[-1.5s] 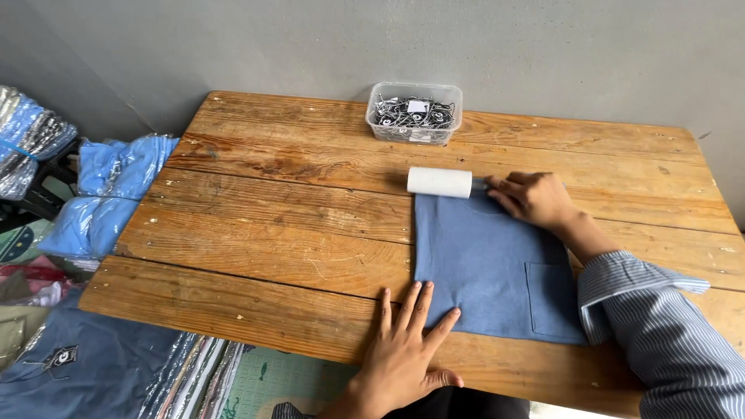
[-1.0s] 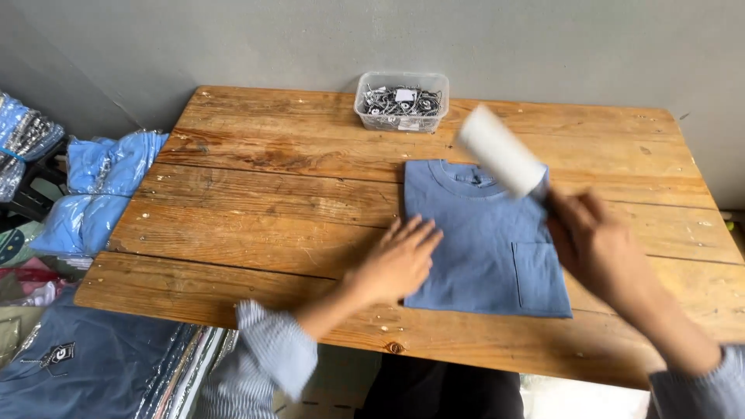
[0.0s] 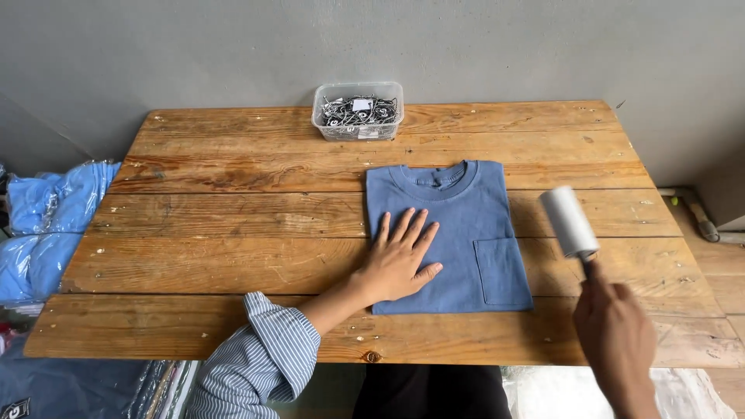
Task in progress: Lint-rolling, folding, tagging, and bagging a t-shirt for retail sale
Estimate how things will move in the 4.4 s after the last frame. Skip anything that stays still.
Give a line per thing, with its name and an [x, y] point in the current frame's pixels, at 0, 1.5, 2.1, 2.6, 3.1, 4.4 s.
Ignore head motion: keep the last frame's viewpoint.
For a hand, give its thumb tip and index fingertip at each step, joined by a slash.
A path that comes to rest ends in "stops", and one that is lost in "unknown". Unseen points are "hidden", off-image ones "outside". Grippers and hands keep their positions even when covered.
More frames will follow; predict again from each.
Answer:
white lint roller with gray handle: [577, 241] [491, 115] [480, 115] stops
clear plastic tub of tags: [359, 112] [359, 112] [352, 108] [414, 140] [576, 204] [584, 214]
left hand: [442, 267]/[437, 223] [448, 260]/[464, 229] [422, 241]/[431, 226] [422, 250]/[433, 230] [437, 247]/[448, 231] [563, 180]/[593, 160]
right hand: [587, 288]/[590, 259] [516, 122]/[513, 114] [347, 115]/[343, 104] [440, 164]/[430, 161] [566, 246]/[560, 232] [616, 214]/[605, 206]

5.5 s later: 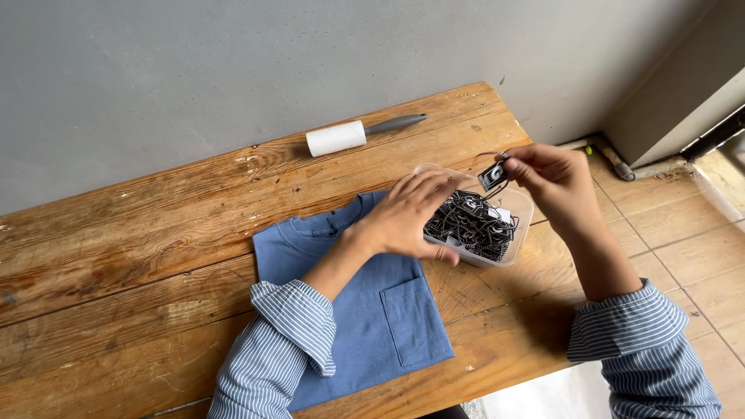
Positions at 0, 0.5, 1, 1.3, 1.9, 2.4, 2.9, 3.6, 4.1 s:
clear plastic tub of tags: [471, 221] [471, 179] [451, 176] stops
black G-logo hang tag with string: [494, 176] [507, 171] [329, 269] [319, 269] [326, 267] [326, 264] stops
left hand: [465, 269]/[465, 175] [472, 224]/[461, 149] [323, 256]/[330, 245] [312, 255]/[319, 253] [316, 243]/[317, 242] [314, 240]/[317, 234] [316, 241]/[318, 234] stops
right hand: [501, 164]/[498, 159] [518, 158]/[511, 153] [335, 254]/[334, 242] [348, 223]/[345, 221] [348, 235]/[354, 220] [330, 222]/[326, 217] [335, 224]/[331, 215] [341, 226]/[337, 217] [335, 234]/[335, 230]

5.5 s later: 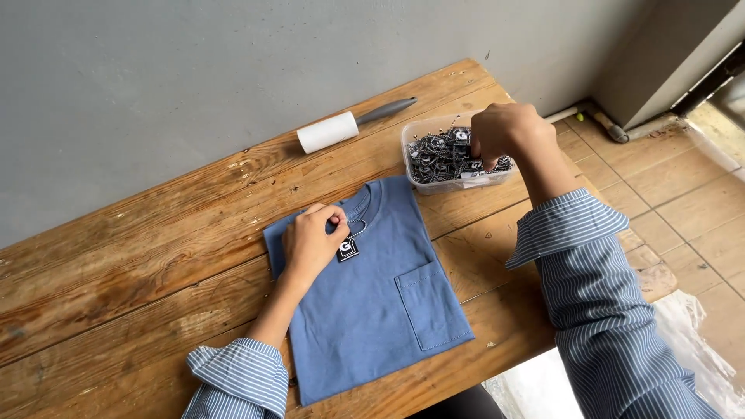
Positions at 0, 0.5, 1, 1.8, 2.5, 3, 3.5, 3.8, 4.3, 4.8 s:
thin metal threading needle: hidden hidden hidden hidden hidden hidden [446, 100] [448, 90] [453, 70] [348, 222]
right hand: [494, 174]/[479, 158] [475, 131]/[470, 126] [473, 146]/[466, 147] [462, 148]/[459, 154] [458, 134]/[448, 134] [475, 116]/[457, 124] [475, 102]/[477, 101] [489, 106]/[439, 97] [482, 39]/[464, 41] [361, 217]/[353, 217]

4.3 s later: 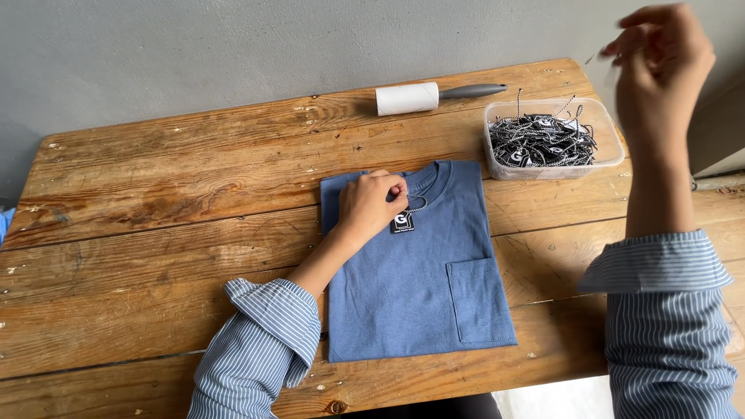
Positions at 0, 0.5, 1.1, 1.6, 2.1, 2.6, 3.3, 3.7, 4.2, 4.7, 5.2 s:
thin metal threading needle: [595, 57] [413, 193] [412, 195] [412, 192] [413, 193] [411, 193] [415, 186] [414, 186] [411, 188] [413, 181] [417, 191]
right hand: [645, 30]/[624, 27] [428, 191]/[420, 190] [425, 194]/[420, 192] [428, 192]/[422, 191] [428, 194]/[424, 193] [425, 192]/[421, 192] [421, 193]/[419, 189] [421, 194]/[419, 189] [417, 196]/[416, 191] [417, 191]/[419, 184] [435, 192]/[424, 188]

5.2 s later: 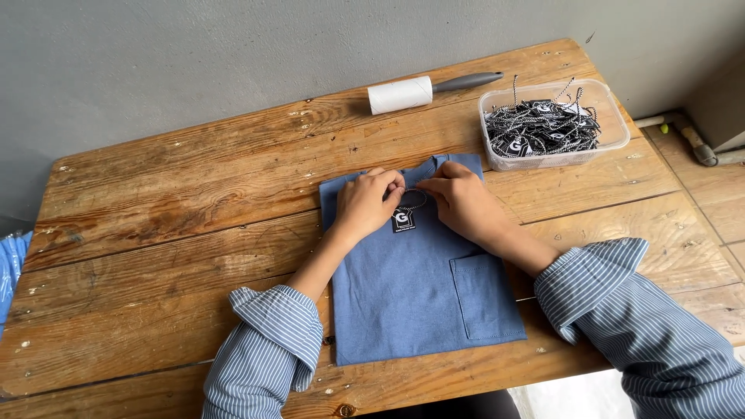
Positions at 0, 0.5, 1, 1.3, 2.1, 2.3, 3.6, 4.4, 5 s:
left hand: [400, 190]/[400, 190] [399, 191]/[401, 192] [399, 191]/[401, 190] [391, 196]/[395, 190] [397, 192]/[401, 188] [398, 192]/[402, 188] [392, 192]/[395, 190] [375, 176]/[374, 177] [352, 170]/[348, 169]
right hand: [431, 189]/[420, 185] [424, 190]/[421, 189] [417, 190]/[412, 190] [415, 188]/[412, 188] [427, 192]/[425, 188] [426, 193]/[424, 190] [421, 193]/[418, 188] [448, 168]/[446, 150] [398, 214]/[390, 186]

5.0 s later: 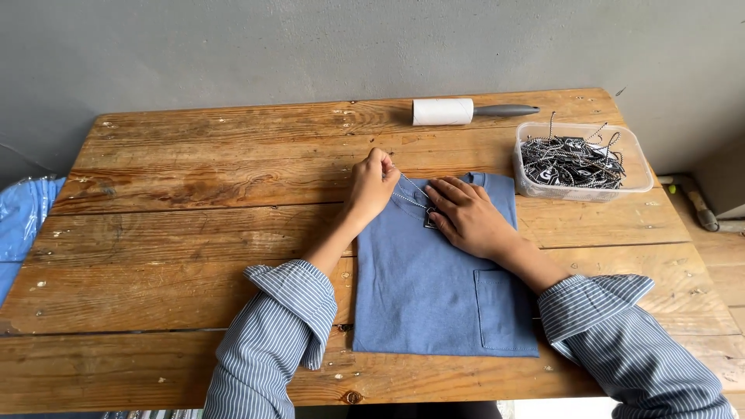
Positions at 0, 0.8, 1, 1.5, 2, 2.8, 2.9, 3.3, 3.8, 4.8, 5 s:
black G-logo hang tag with string: [432, 219] [441, 219] [447, 210] [442, 203] [448, 209] [447, 213] [448, 211] [448, 213] [447, 210] [439, 215] [433, 209]
left hand: [390, 171]/[387, 169] [417, 165]/[417, 160] [413, 173]/[414, 154] [415, 174]/[416, 166] [422, 176]/[428, 164] [420, 193]/[416, 143] [417, 191]/[417, 145] [412, 184]/[423, 155] [414, 183]/[433, 159] [413, 168]/[413, 157] [415, 172]/[410, 155]
right hand: [431, 217]/[427, 191] [414, 176]/[413, 162] [424, 168]/[423, 166] [413, 182]/[416, 175] [411, 187]/[415, 166] [415, 183]/[415, 178] [421, 182]/[420, 177] [423, 189]/[427, 180] [429, 169]/[428, 167] [426, 183]/[424, 178] [423, 175]/[420, 174]

